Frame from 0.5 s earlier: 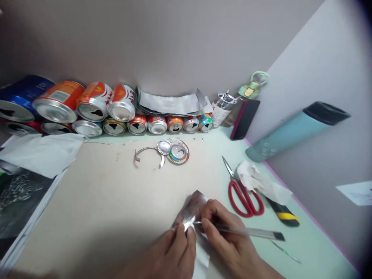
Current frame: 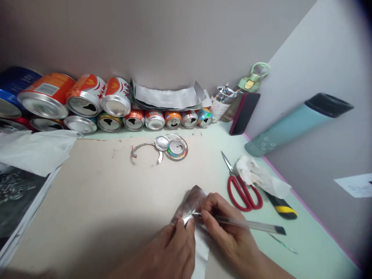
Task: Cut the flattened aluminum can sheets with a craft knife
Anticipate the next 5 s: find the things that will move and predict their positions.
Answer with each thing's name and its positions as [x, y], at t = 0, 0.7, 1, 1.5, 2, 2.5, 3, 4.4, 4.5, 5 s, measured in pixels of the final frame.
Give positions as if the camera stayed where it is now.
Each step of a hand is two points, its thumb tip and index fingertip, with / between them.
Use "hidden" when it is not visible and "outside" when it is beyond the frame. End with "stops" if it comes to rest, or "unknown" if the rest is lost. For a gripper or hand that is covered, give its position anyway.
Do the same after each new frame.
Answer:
clear pen with black ends: [241, 223] [240, 220] [239, 221] [248, 226] [238, 221] [240, 219] [239, 221] [239, 217] [239, 219] [243, 203]
left hand: [184, 258]/[194, 234] [185, 257]/[194, 234] [183, 260]/[193, 235] [184, 258]/[194, 235] [182, 260]/[192, 233] [183, 254]/[193, 231] [184, 254]/[193, 233] [183, 253]/[193, 232] [184, 253]/[194, 231] [182, 249]/[193, 230]
right hand: [202, 207]/[207, 222] [204, 205]/[210, 222] [203, 205]/[209, 222] [210, 206]/[213, 221] [202, 204]/[208, 219] [206, 204]/[212, 221] [204, 203]/[210, 220] [205, 199]/[210, 215] [205, 200]/[211, 217] [213, 194]/[217, 210]

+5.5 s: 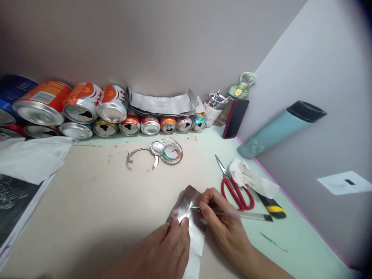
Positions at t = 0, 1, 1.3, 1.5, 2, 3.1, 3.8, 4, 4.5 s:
flattened aluminum can sheet, silver and orange: [194, 234] [193, 237] [193, 237] [194, 238] [193, 236] [189, 226] stops
clear pen with black ends: [232, 214] [231, 212] [230, 213] [231, 214] [235, 201] [225, 213] [238, 211] [249, 218] [230, 213]
left hand: [178, 252]/[187, 233] [179, 247]/[189, 233] [182, 250]/[190, 234] [182, 252]/[188, 235] [183, 257]/[190, 233] [181, 262]/[182, 241] [178, 247]/[185, 235] [182, 250]/[186, 231] [181, 263]/[188, 237]
right hand: [201, 199]/[206, 214] [201, 199]/[204, 214] [199, 200]/[203, 214] [200, 200]/[205, 214] [206, 192]/[210, 206] [202, 192]/[200, 188] [212, 188]/[205, 182] [209, 201]/[201, 208] [198, 206]/[203, 214]

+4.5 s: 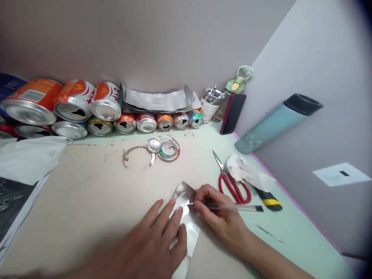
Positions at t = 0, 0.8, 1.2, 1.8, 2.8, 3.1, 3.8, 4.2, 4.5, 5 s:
flattened aluminum can sheet, silver and orange: [187, 223] [189, 229] [189, 230] [190, 229] [180, 237] [169, 238] [160, 245] [153, 267] outside outside
clear pen with black ends: [227, 207] [228, 207] [226, 207] [229, 200] [222, 220] [214, 208] [222, 221] [232, 237] [234, 245] [234, 252]
left hand: [178, 257]/[185, 232] [176, 260]/[188, 228] [179, 263]/[187, 228] [167, 260]/[184, 230] [164, 238]/[178, 202] [153, 254]/[164, 226] outside/[145, 241] outside/[125, 245] outside/[120, 255] outside/[126, 278]
right hand: [195, 201]/[200, 209] [197, 199]/[202, 211] [195, 198]/[200, 208] [200, 194]/[205, 206] [200, 200]/[205, 207] [205, 192]/[204, 188] [198, 214]/[194, 205] [197, 241]/[190, 218] [195, 258]/[187, 225] [202, 268]/[187, 225]

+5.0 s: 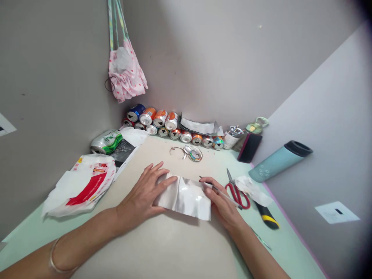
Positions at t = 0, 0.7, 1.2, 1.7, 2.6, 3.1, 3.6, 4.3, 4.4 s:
flattened aluminum can sheet, silver and orange: [181, 195] [179, 193] [183, 194] [184, 193] [182, 205] [183, 204] [180, 207] stops
clear pen with black ends: [221, 193] [220, 194] [218, 190] [224, 191] [224, 196] [216, 193] [210, 193] [205, 192] [206, 192]
left hand: [165, 202]/[176, 178] [163, 201]/[175, 180] [166, 202]/[174, 194] [168, 197]/[172, 194] [173, 208]/[177, 185] [171, 210]/[177, 194] [165, 218]/[172, 214] [170, 233]/[182, 203] [170, 233]/[182, 204]
right hand: [204, 187]/[200, 183] [204, 184]/[200, 182] [205, 183]/[202, 178] [216, 185]/[205, 180] [204, 187]/[203, 189] [198, 187]/[202, 186] [195, 188]/[197, 185] stops

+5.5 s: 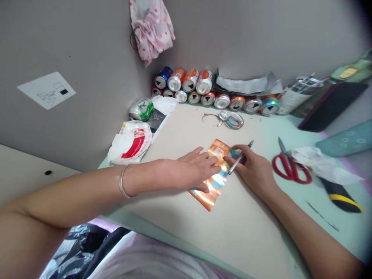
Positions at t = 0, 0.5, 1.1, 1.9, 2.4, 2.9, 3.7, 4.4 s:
flattened aluminum can sheet, silver and orange: [214, 174] [216, 175] [212, 174] [223, 173] [228, 162] stops
clear pen with black ends: [240, 158] [242, 159] [237, 160] [279, 156] [274, 157] [271, 159] stops
left hand: [208, 188]/[216, 173] [209, 193]/[219, 167] [196, 189]/[213, 169] [215, 184]/[223, 175] [226, 173]/[231, 164] [225, 175]/[233, 166] [224, 179]/[233, 171] [225, 180]/[233, 171]
right hand: [228, 153]/[233, 152] [230, 153]/[233, 152] [230, 154]/[232, 151] [256, 145]/[252, 148] [251, 148]/[261, 158] [246, 151]/[258, 159] [247, 150]/[258, 157] [244, 152]/[257, 158]

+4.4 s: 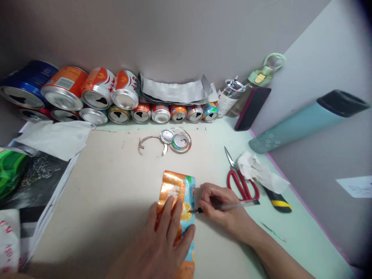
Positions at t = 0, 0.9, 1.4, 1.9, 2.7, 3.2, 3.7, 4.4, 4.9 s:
left hand: [184, 253]/[191, 226] [184, 252]/[190, 226] [185, 248]/[190, 226] [186, 248]/[190, 225] [185, 248]/[191, 226] [184, 251]/[192, 226] [185, 264]/[191, 227] [184, 262]/[191, 227] [184, 255]/[191, 226]

